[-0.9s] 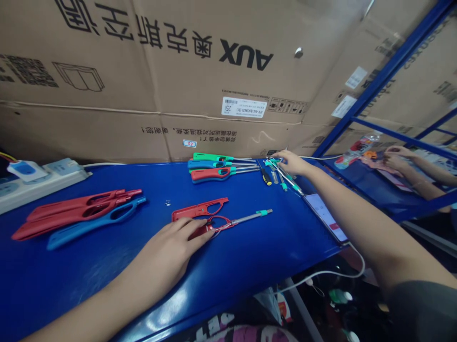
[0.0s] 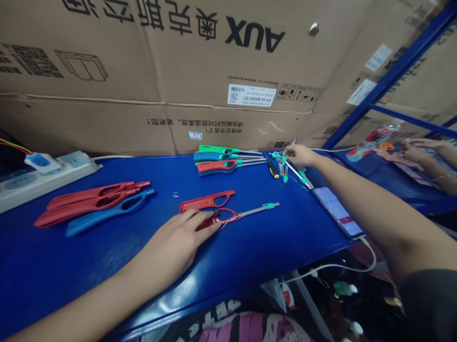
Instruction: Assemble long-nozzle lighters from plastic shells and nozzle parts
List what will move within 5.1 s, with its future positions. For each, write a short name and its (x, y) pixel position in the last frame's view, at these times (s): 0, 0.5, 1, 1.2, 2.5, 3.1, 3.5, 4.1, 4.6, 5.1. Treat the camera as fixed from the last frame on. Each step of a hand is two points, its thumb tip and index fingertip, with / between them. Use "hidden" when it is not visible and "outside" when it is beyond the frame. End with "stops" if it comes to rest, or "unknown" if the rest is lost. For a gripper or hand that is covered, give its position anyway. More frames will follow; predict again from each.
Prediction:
small green plastic trigger: hidden hidden (280, 143) (274, 149) (221, 210) (218, 219) stops
left hand: (195, 234)/(222, 225) (196, 233)/(223, 224) (196, 235)/(222, 226) (195, 236)/(222, 226) (210, 232)/(213, 215) (209, 233)/(212, 223) (210, 233)/(213, 222) (209, 233)/(212, 223) (210, 234)/(216, 219) (211, 233)/(215, 219)
right hand: (280, 158)/(280, 154) (282, 155)/(275, 152) (276, 145)/(274, 145) (258, 149)/(258, 147) (231, 211)/(229, 214) (227, 218)/(227, 223) (226, 222)/(227, 224) stops

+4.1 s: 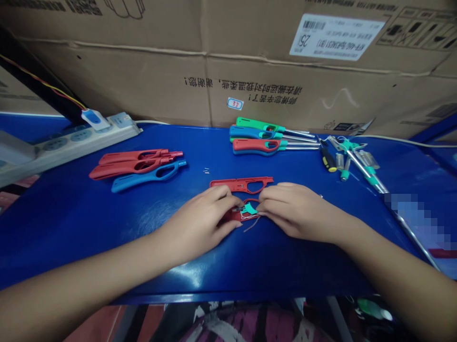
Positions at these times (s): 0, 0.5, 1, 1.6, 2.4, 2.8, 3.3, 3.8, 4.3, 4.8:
red lighter body with metal nozzle: (251, 210) (251, 210) (251, 210) (252, 210) (252, 208) (250, 206) (251, 208) (254, 211) (262, 213) (262, 213)
left hand: (239, 220)/(243, 210) (241, 221)/(248, 206) (241, 221)/(248, 206) (248, 220)/(245, 214) (243, 216)/(241, 217) (244, 212)/(244, 208) (237, 208)/(245, 204) (239, 211)/(247, 204) (240, 230)/(244, 207) (241, 223)/(245, 212)
right hand: (264, 211)/(261, 215) (265, 214)/(264, 216) (263, 215)/(263, 218) (258, 218)/(257, 211) (259, 216)/(254, 207) (265, 214)/(261, 210) (265, 214)/(265, 212) (274, 218)/(269, 220) (333, 150)/(337, 149) (340, 163)/(347, 165)

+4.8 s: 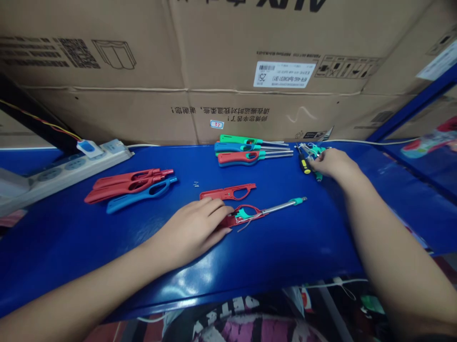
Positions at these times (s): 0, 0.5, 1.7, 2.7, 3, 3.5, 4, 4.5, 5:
clear lighter gas tank: hidden (243, 187) (219, 208) (217, 209) (218, 209) (218, 208) (218, 209) (219, 211) (220, 215)
left hand: (229, 228)/(233, 217) (230, 207)/(235, 192) (227, 207)/(229, 212) (228, 209)/(230, 210) (229, 209)/(232, 211) (229, 208)/(232, 207) (229, 210)/(232, 205) (230, 214)/(235, 208) (232, 218)/(238, 213)
right hand: (311, 166)/(316, 167) (242, 193)/(246, 192) (243, 218)/(244, 222) (240, 205)/(238, 204) (241, 206)/(234, 207) (243, 206)/(234, 206) (240, 205)/(238, 210) (241, 207)/(241, 214) (240, 209)/(242, 217)

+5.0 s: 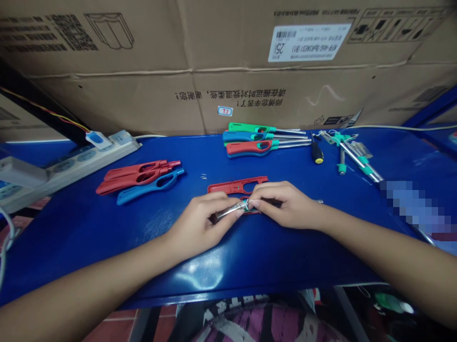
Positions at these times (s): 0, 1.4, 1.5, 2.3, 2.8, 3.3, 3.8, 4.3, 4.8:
left hand: (242, 214)/(249, 209) (246, 210)/(253, 208) (245, 210)/(253, 206) (244, 210)/(249, 204) (244, 208)/(247, 210) (232, 210)/(236, 206) (231, 213)/(230, 208) (229, 214)/(232, 212) (229, 213)/(230, 214)
right hand: (251, 204)/(253, 212) (249, 201)/(252, 206) (249, 201)/(252, 204) (250, 200)/(252, 201) (248, 201)/(249, 202) (253, 189)/(251, 194) (255, 192)/(250, 195) (257, 221)/(234, 212) (259, 229)/(237, 210)

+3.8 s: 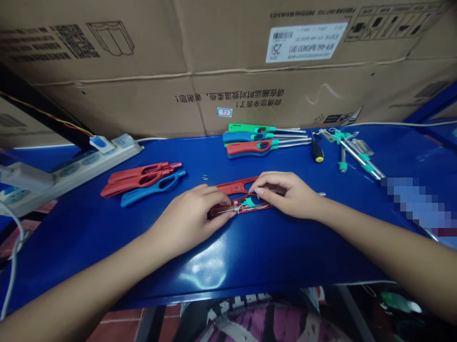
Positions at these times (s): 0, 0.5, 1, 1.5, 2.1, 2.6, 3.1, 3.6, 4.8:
left hand: (232, 213)/(231, 208) (230, 214)/(233, 212) (230, 213)/(232, 214) (231, 215)/(233, 213) (232, 214)/(230, 207) (238, 223)/(253, 213) (239, 222)/(252, 212) (239, 222)/(252, 212) (235, 218)/(252, 210)
right hand: (256, 191)/(251, 195) (258, 221)/(235, 212) (260, 228)/(238, 210) (261, 208)/(256, 203) (262, 210)/(260, 209) (261, 206)/(260, 208) (259, 207)/(258, 208) (260, 207)/(259, 208) (268, 187)/(253, 189)

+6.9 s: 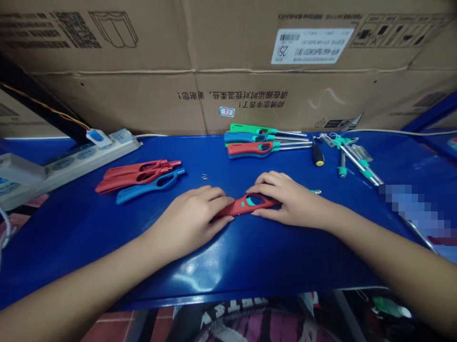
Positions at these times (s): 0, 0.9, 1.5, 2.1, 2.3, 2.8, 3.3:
red lighter body with metal nozzle: (254, 204) (254, 199) (253, 208) (254, 208) (252, 201) (242, 192) (252, 197)
red lighter cover shell: (241, 205) (241, 197) (242, 203) (242, 206) (239, 201) (232, 193) (239, 200)
left hand: (230, 216)/(235, 206) (232, 208)/(234, 202) (240, 216)/(238, 197) (240, 219)/(235, 205) (239, 215)/(233, 203) (228, 203)/(225, 197) (238, 209)/(230, 215)
right hand: (254, 214)/(246, 197) (257, 205)/(254, 196) (257, 203)/(260, 206) (257, 214)/(259, 209) (266, 199)/(271, 203) (282, 190)/(275, 175) (268, 194)/(260, 193)

